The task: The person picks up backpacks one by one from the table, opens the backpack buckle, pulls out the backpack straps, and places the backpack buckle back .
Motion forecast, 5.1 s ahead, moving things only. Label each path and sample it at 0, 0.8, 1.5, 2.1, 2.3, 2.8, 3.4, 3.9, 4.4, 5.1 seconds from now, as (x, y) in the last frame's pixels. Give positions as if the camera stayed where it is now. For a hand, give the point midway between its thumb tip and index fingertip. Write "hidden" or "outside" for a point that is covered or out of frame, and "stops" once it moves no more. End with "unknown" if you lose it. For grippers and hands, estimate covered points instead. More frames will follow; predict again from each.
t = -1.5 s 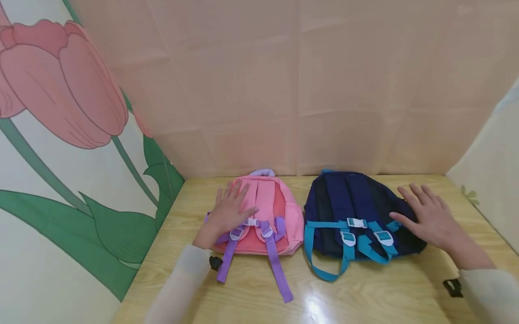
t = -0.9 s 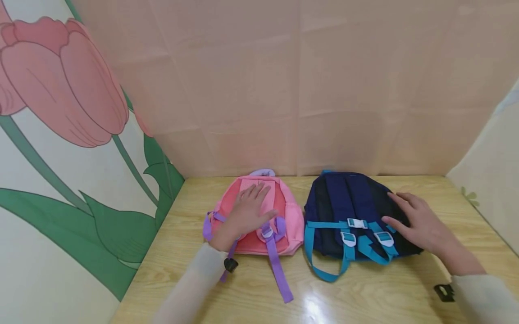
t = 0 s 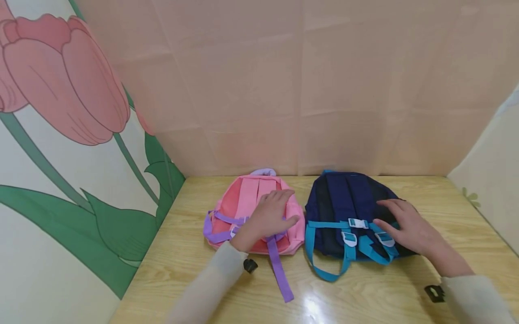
left hand: (306, 204) (328, 212) (344, 218) (353, 219) (355, 219) (360, 221) stops
right hand: (387, 213) (379, 219) (373, 224) stops

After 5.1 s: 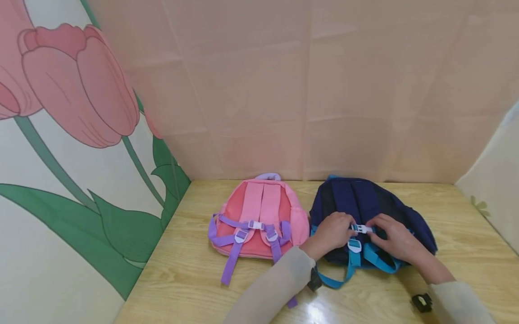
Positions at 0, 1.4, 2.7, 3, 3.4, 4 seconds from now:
right hand: (378, 232) (379, 230) (369, 227) stops

